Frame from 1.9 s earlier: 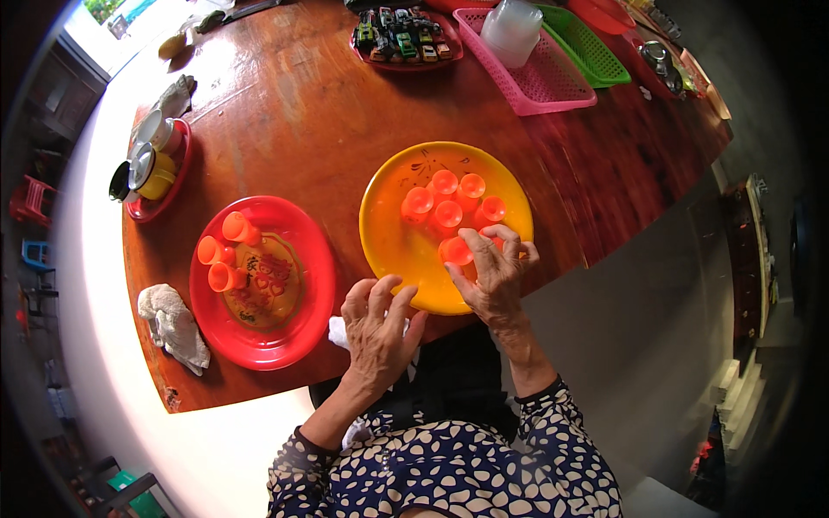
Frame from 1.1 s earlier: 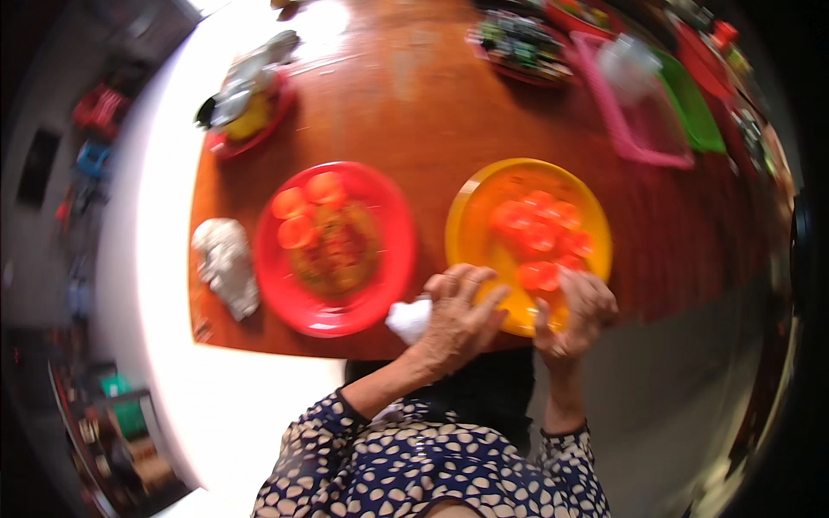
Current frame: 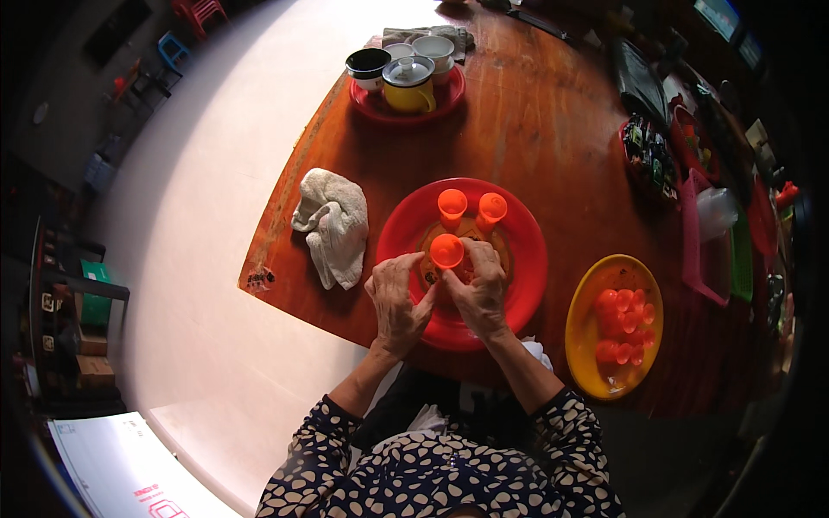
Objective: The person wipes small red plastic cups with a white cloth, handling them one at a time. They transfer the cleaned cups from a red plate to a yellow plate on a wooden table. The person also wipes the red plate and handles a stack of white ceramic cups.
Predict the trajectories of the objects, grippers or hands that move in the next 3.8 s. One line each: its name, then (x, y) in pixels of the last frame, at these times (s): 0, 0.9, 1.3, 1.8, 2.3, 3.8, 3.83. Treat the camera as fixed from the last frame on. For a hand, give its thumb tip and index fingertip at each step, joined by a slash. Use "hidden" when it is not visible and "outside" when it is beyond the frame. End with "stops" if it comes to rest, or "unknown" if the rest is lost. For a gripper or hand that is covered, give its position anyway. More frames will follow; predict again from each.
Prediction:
small red plastic stemmed cup: (447, 253) (529, 269) (526, 272) (499, 320) (479, 313) (506, 347) (506, 346)
small white cloth: (535, 352) (535, 352) (535, 352) (535, 352) (512, 353) (520, 329) (520, 328)
left hand: (436, 287)/(422, 255) (478, 360)/(482, 345) (480, 361)/(485, 347) (483, 330)/(483, 304) (465, 317)/(471, 308) (489, 357)/(497, 348) (490, 357)/(497, 348)
right hand: (443, 271)/(457, 241) (543, 282)/(532, 251) (538, 284)/(528, 257) (499, 331)/(512, 300) (500, 374)/(510, 347) (511, 332)/(510, 313) (511, 333)/(510, 315)

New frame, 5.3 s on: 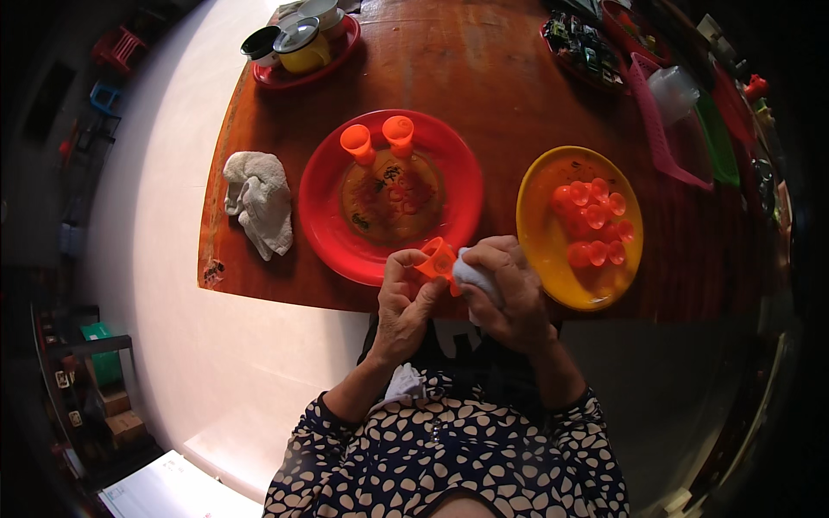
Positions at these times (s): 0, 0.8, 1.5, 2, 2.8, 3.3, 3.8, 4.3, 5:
small red plastic stemmed cup: (439, 263) (439, 273) (448, 285) (454, 289) (456, 291) (453, 300) stops
small white cloth: (474, 276) (482, 279) (489, 276) (475, 286) (490, 300) (488, 324) (486, 298) (491, 293) (483, 289)
left hand: (439, 277)/(427, 255) (450, 293)/(431, 243) (458, 311)/(457, 263) (462, 314)/(467, 268) (469, 317)/(464, 269) (452, 322)/(459, 278) (462, 326)/(465, 281) (461, 323)/(463, 276) (460, 319)/(465, 273)
right hand: (462, 289)/(469, 262) (482, 285)/(471, 254) (477, 291)/(470, 276) (480, 301)/(477, 284) (488, 277)/(476, 277) (486, 330)/(467, 311) (474, 313)/(466, 301) (471, 312)/(468, 294) (474, 298)/(474, 279)

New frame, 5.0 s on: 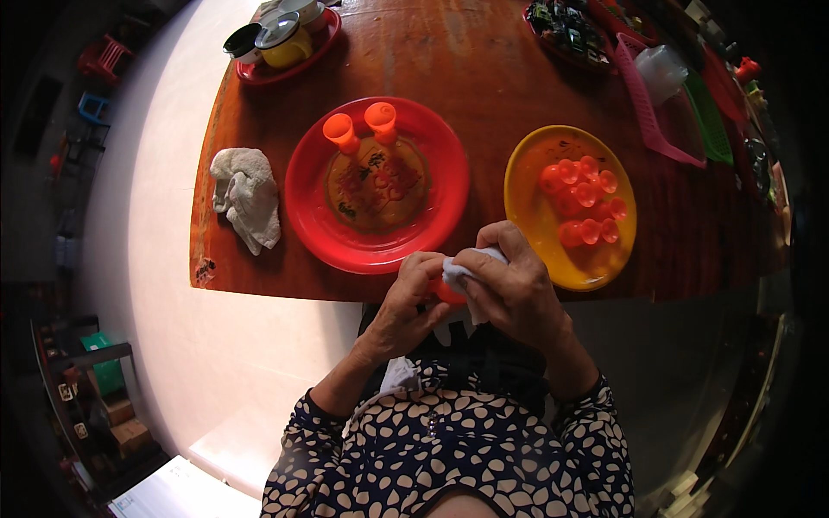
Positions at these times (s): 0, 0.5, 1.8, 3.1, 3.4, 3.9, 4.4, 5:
small red plastic stemmed cup: (448, 289) (453, 292) (432, 246) (429, 262) (430, 257) (432, 257) (431, 258) (434, 268)
small white cloth: (471, 271) (470, 278) (454, 265) (456, 272) (468, 277) (469, 277) (473, 267) (466, 280)
left hand: (452, 304)/(454, 257) (457, 311)/(437, 233) (426, 256)/(422, 218) (430, 277)/(420, 252) (425, 271)/(413, 257) (430, 274)/(416, 261) (430, 271)/(434, 254) (443, 289)/(448, 276)
right hand: (464, 282)/(463, 262) (467, 277)/(465, 266) (454, 245)/(450, 224) (451, 265)/(450, 246) (450, 285)/(457, 253) (456, 276)/(460, 264) (452, 281)/(457, 262) (457, 257)/(457, 254)

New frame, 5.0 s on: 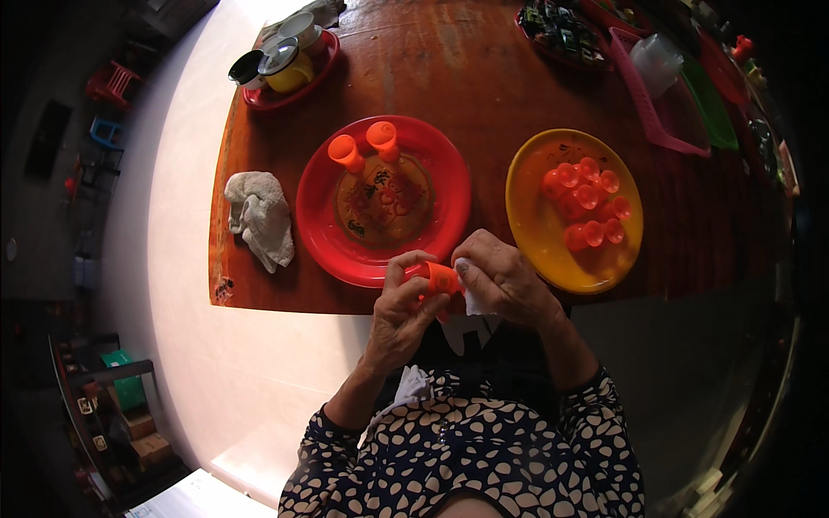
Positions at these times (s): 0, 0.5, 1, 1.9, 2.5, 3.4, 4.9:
small red plastic stemmed cup: (439, 280) (448, 278) (447, 286) (444, 287) (438, 290) (426, 262) (431, 246)
small white cloth: (471, 290) (465, 301) (478, 284) (472, 274) (466, 275) (461, 291) (444, 290)
left hand: (449, 299)/(453, 287) (452, 299)/(458, 285) (452, 309)/(457, 293) (437, 303)/(446, 289) (415, 295)/(434, 268) (411, 271)/(419, 255) (407, 263)/(433, 255)
right hand: (461, 267)/(461, 265) (463, 309)/(469, 295) (467, 293)/(464, 267) (472, 273)/(456, 251) (463, 299)/(450, 281) (455, 298)/(453, 275) (433, 296)/(444, 268)

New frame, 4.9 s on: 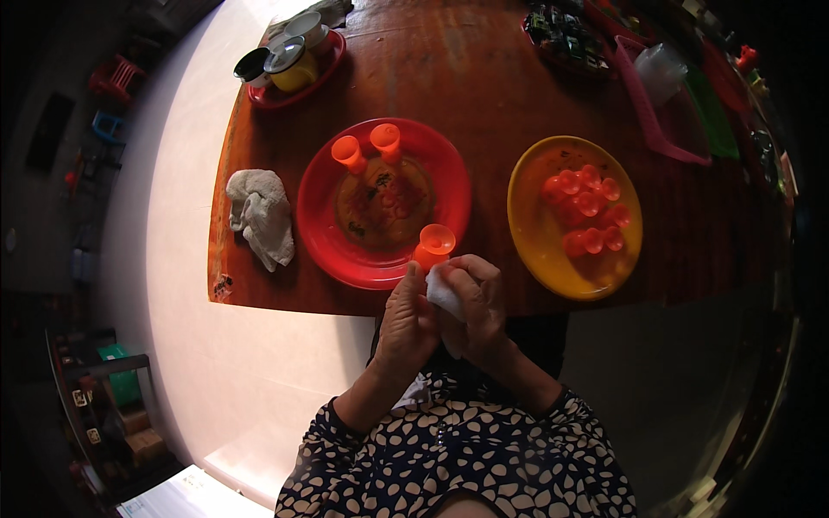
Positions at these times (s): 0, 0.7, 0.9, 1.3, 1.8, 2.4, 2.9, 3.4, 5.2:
small red plastic stemmed cup: (433, 249) (421, 239) (424, 244) (435, 259) (460, 304) (445, 297) (441, 300) (425, 241) (566, 241)
small white cloth: (444, 293) (434, 270) (418, 300) (455, 288) (459, 275) (452, 268) (452, 269) (440, 300) (458, 266)
left hand: (408, 266)/(434, 257) (397, 257)/(432, 245) (393, 258)/(428, 250) (410, 266)/(429, 251) (433, 281)/(453, 281) (421, 280)/(447, 279) (414, 283)/(438, 284) (398, 255)/(425, 244) (519, 287)/(530, 249)
right hand: (433, 298)/(446, 272) (431, 294)/(434, 250) (423, 310)/(415, 281) (463, 288)/(455, 261) (489, 300)/(458, 292) (468, 285)/(446, 267) (466, 290)/(442, 264) (439, 310)/(437, 273) (561, 262)/(575, 229)

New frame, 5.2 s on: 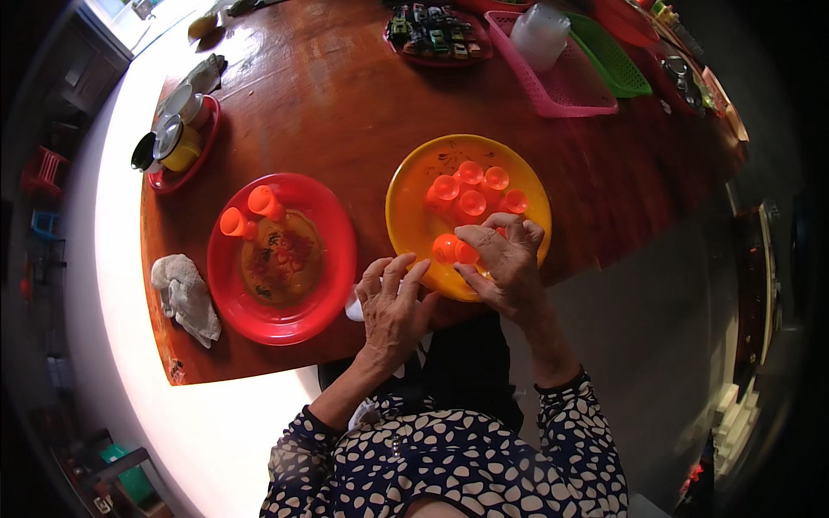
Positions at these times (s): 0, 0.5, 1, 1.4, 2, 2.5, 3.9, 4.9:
small red plastic stemmed cup: (237, 224) (237, 224) (237, 224) (247, 241) (257, 293) (240, 280) (301, 294) (316, 312)
small white cloth: (354, 307) (354, 307) (366, 303) (358, 303) (352, 303) (367, 299) (305, 310) (352, 302)
left hand: (429, 300)/(426, 263) (447, 295)/(440, 257) (264, 236)/(222, 229) (275, 241)/(248, 230) (291, 300)/(260, 277) (254, 290)/(252, 260) (299, 307)/(319, 284) (300, 303)/(322, 274)
right hand: (460, 267)/(463, 234) (465, 263)/(463, 231) (379, 317)/(370, 288) (351, 306)/(338, 281) (350, 290)/(331, 261) (377, 311)/(363, 288) (330, 329)/(305, 317) (367, 319)/(348, 309)

